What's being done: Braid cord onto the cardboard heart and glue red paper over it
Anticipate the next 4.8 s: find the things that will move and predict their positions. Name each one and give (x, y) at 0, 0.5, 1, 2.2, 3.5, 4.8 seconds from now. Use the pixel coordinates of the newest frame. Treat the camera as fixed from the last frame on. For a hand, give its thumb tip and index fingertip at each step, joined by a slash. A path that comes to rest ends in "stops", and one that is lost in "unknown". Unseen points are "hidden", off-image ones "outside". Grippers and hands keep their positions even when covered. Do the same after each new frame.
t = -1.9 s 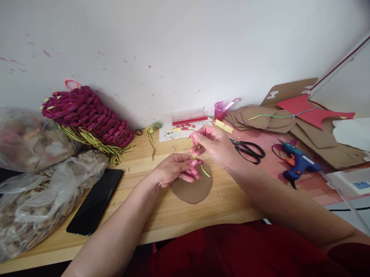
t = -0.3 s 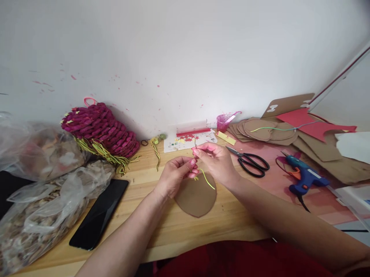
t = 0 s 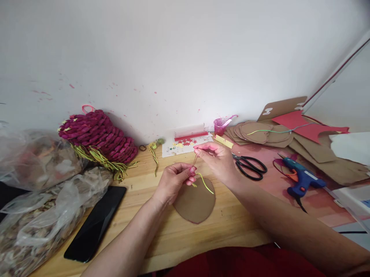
left hand: (198, 168)/(195, 170) (196, 167)/(193, 169) (194, 166)/(191, 166) (180, 157)/(179, 157) (183, 159)/(182, 158) (188, 161)/(186, 162)
right hand: (195, 150)/(196, 149) (197, 147)/(198, 148) (200, 148)/(201, 151) (189, 161)/(186, 163) (190, 157)/(192, 159) (188, 163)/(188, 170)

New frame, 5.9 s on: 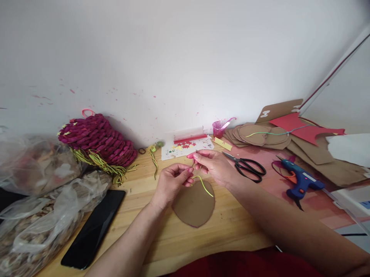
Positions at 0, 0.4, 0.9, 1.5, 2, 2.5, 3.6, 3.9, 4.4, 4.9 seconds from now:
left hand: (196, 169)/(192, 171) (191, 168)/(191, 164) (193, 170)/(186, 164) (194, 170)/(190, 164) (193, 167)/(192, 170) (184, 161)/(183, 164) (189, 167)/(187, 170) (185, 169)/(187, 169) stops
right hand: (192, 155)/(188, 159) (194, 152)/(190, 157) (195, 150)/(193, 156) (196, 151)/(193, 155) (194, 152)/(191, 157) (199, 143)/(200, 155) (187, 158)/(187, 162) (186, 161)/(186, 164) (186, 163)/(187, 166) (185, 165)/(188, 166)

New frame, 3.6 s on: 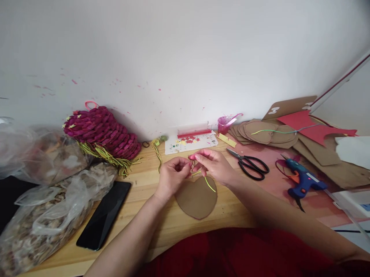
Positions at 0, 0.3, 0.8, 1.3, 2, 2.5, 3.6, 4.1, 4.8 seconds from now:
right hand: (193, 155)/(192, 159) (192, 158)/(191, 160) (192, 160)/(191, 162) (190, 162)/(193, 163) (192, 164)/(195, 166) (193, 164)/(197, 167) (194, 159)/(195, 162) (194, 157)/(195, 158) (190, 161)/(189, 157)

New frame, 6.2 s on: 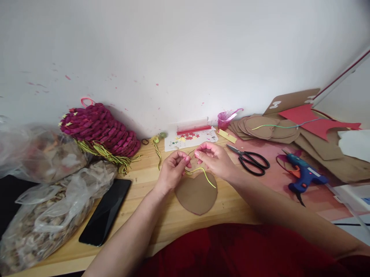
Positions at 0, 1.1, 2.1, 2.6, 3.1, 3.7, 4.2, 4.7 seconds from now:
right hand: (194, 153)/(197, 154) (192, 155)/(190, 157) (196, 150)/(196, 150) (197, 148)/(197, 154) (192, 154)/(192, 162) (192, 154)/(194, 162) (187, 160)/(192, 166) (189, 156)/(192, 160)

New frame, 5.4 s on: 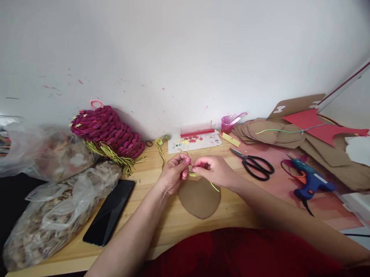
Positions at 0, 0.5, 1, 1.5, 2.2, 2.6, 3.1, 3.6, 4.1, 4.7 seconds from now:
right hand: (193, 169)/(194, 172) (194, 168)/(199, 173) (195, 161)/(197, 162) (191, 167)/(191, 162) (195, 161)/(198, 161) (196, 161)/(195, 160) (194, 165)/(195, 165) stops

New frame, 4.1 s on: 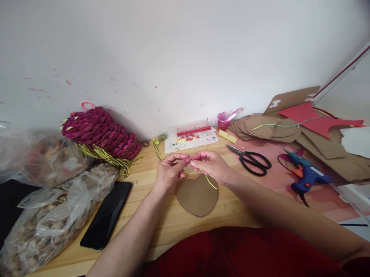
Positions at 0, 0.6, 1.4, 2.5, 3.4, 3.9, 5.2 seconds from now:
left hand: (191, 160)/(188, 158) (192, 160)/(190, 158) (191, 161)/(189, 159) (183, 152)/(179, 157) (188, 156)/(188, 159) (198, 168)/(194, 170) (194, 161)/(195, 163)
right hand: (189, 163)/(190, 164) (190, 165)/(191, 165) (189, 161)/(193, 163) (191, 159)/(195, 162) (187, 165)/(190, 170) (197, 149)/(199, 153) (191, 156)/(195, 160)

